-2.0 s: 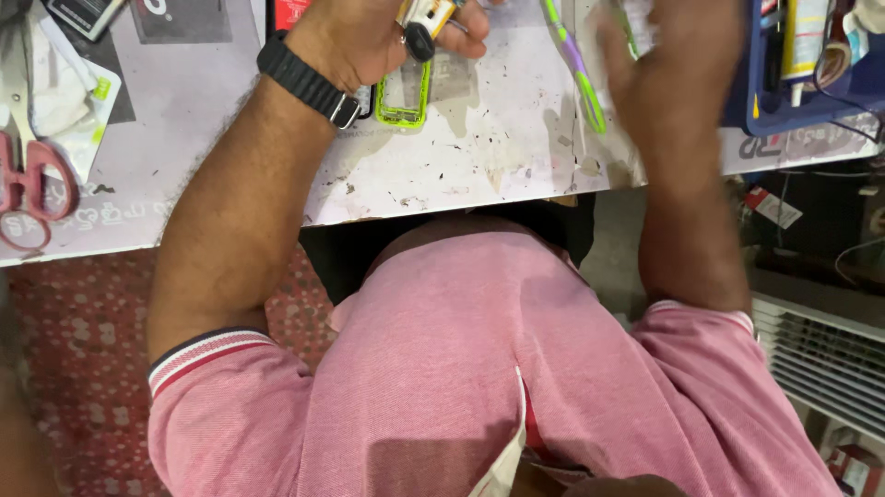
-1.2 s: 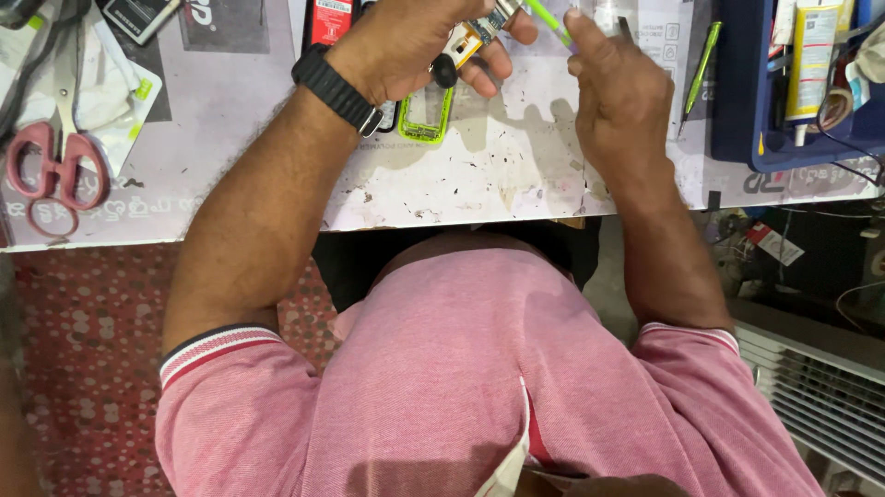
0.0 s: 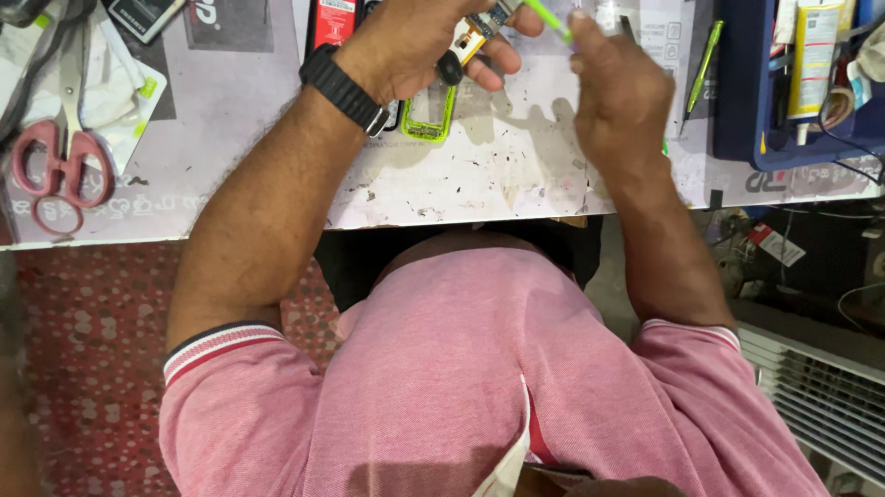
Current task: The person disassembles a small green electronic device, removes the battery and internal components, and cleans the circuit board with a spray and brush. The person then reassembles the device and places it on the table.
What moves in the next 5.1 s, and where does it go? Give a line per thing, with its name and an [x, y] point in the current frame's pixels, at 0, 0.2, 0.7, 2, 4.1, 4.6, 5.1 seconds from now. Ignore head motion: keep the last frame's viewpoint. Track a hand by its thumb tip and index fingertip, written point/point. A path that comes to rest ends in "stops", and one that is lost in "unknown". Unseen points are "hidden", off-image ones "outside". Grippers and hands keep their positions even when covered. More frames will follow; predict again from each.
small circuit board with round black speaker: [483, 23] [479, 22] [483, 19] [488, 27] [477, 33] [496, 54] [470, 28]
green and purple toothbrush: [566, 33] [556, 25] [574, 41] [588, 39] hidden hidden hidden
left hand: outside/[522, 3] outside/[524, 2] outside outside/[524, 0] outside/[532, 15] [508, 29]/[538, 53] outside/[500, 39]

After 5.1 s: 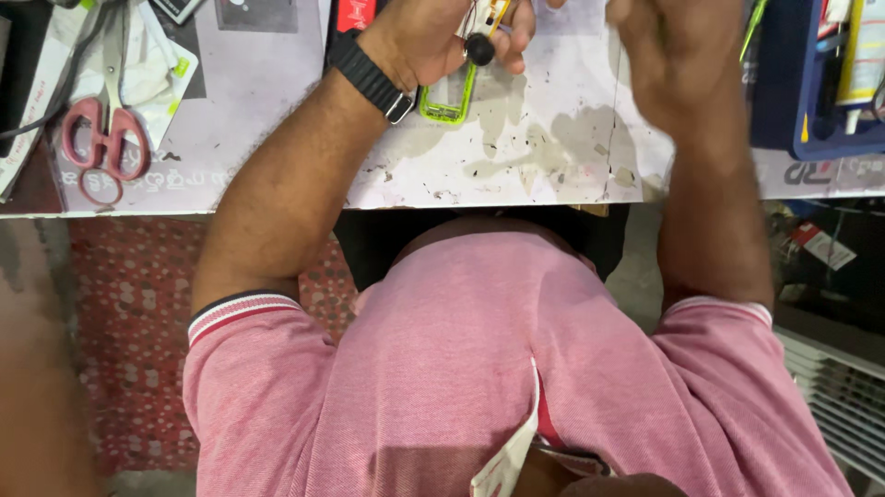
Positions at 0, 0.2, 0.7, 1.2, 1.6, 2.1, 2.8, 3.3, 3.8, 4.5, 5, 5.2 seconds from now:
small circuit board with round black speaker: [492, 10] [488, 15] [486, 23] [484, 21] outside outside outside [483, 16] outside [488, 23] outside outside
green and purple toothbrush: hidden [583, 15] [577, 11] [571, 7] outside [583, 0] outside [602, 6] [588, 2] outside outside outside
left hand: outside/[524, 21] outside/[525, 12] [508, 16]/[525, 11] [511, 10]/[517, 13] [501, 12]/outside [517, 11]/outside [506, 13]/outside [513, 7]/[531, 2] [499, 11]/outside [520, 13]/[534, 12] [509, 11]/outside [508, 7]/outside
right hand: [640, 1]/outside [600, 33]/[595, 0] [596, 22]/outside [599, 26]/[586, 2] [607, 16]/outside [610, 14]/outside [607, 19]/outside [624, 22]/[614, 9] [613, 19]/outside [626, 12]/[611, 8] outside outside

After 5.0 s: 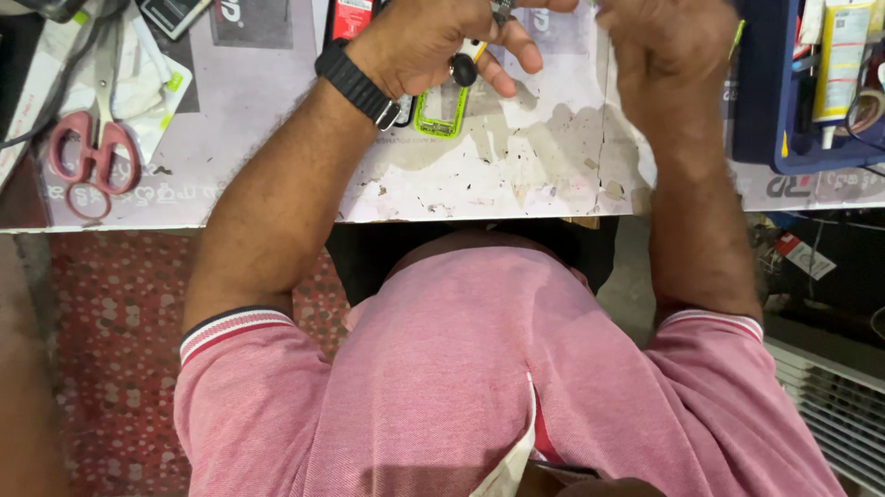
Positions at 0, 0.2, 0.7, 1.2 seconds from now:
left hand: [495, 28]/outside [494, 24]/outside [492, 26]/[534, 15] [492, 26]/[533, 13]
right hand: [619, 11]/[608, 7] outside [615, 3]/outside [616, 5]/outside

